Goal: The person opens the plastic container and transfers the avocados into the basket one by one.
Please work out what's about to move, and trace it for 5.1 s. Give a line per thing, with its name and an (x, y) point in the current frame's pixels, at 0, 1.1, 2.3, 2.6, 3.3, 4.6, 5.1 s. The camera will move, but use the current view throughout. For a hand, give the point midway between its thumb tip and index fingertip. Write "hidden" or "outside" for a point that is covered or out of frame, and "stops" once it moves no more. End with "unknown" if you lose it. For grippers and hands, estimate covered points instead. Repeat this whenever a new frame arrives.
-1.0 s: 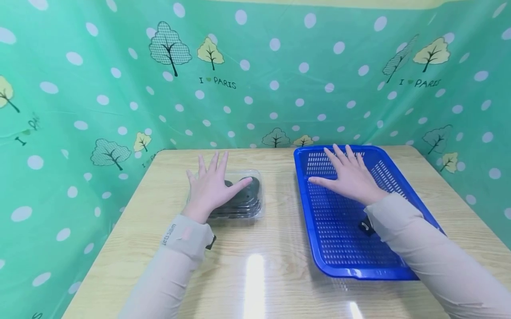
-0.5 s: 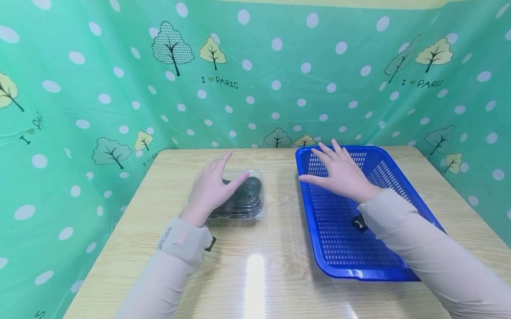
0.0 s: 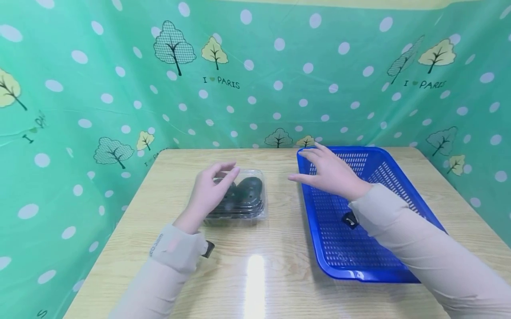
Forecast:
left hand: (234, 166) (227, 196) (234, 226) (233, 224) stops
right hand: (293, 165) (262, 178) (258, 215) (258, 217) (255, 217) (257, 201) (258, 168)

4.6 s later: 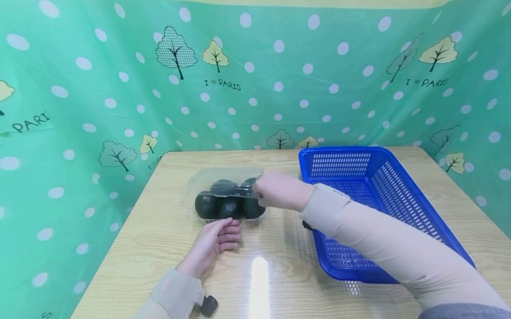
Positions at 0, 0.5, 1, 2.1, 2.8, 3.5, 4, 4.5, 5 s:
right hand: (259, 202) (259, 169) (258, 151) (259, 137) (255, 146) (243, 170) (240, 184) (241, 192) (245, 197)

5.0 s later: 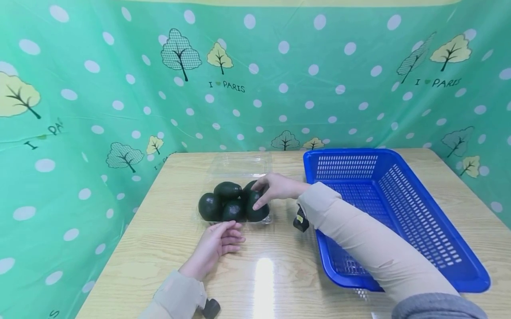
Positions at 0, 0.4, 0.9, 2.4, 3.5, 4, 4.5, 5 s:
dark green avocado: (257, 207) (257, 207) (258, 207) (261, 165) (295, 138) (305, 129) (316, 129) (323, 136)
right hand: (249, 200) (251, 202) (253, 209) (258, 159) (294, 128) (306, 119) (316, 119) (323, 126)

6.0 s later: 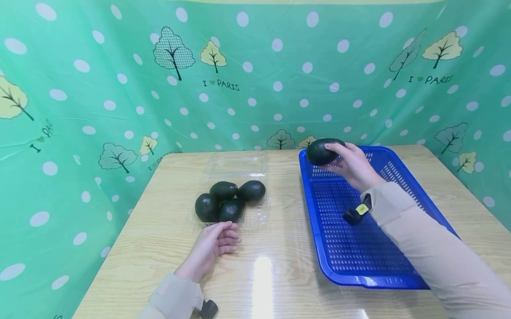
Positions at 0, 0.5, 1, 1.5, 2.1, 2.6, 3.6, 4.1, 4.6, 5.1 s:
dark green avocado: (326, 152) (329, 162) (328, 171) (327, 180) (327, 186) (327, 187) (331, 185) stops
right hand: (325, 143) (328, 153) (327, 164) (326, 172) (324, 180) (329, 178) (339, 173) (341, 171) (342, 158) (343, 151)

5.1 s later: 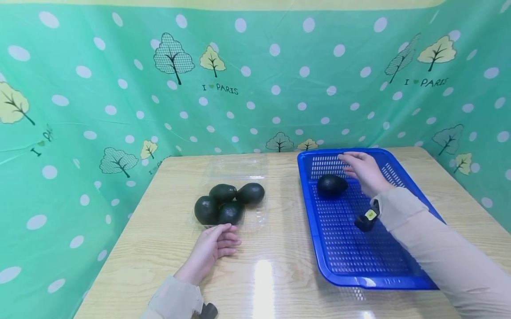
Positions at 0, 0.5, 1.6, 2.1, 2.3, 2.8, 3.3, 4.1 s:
right hand: (341, 153) (334, 146) (301, 142) (285, 147) (278, 150) (262, 156) (251, 164) (239, 179)

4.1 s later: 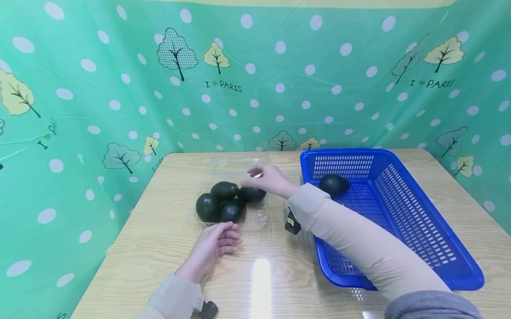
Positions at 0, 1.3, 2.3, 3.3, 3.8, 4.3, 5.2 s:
dark green avocado: (252, 192) (251, 192) (251, 192) (251, 187) (251, 184) (253, 179) (259, 173)
right hand: (241, 178) (242, 192) (245, 194) (243, 189) (243, 184) (245, 178) (253, 168)

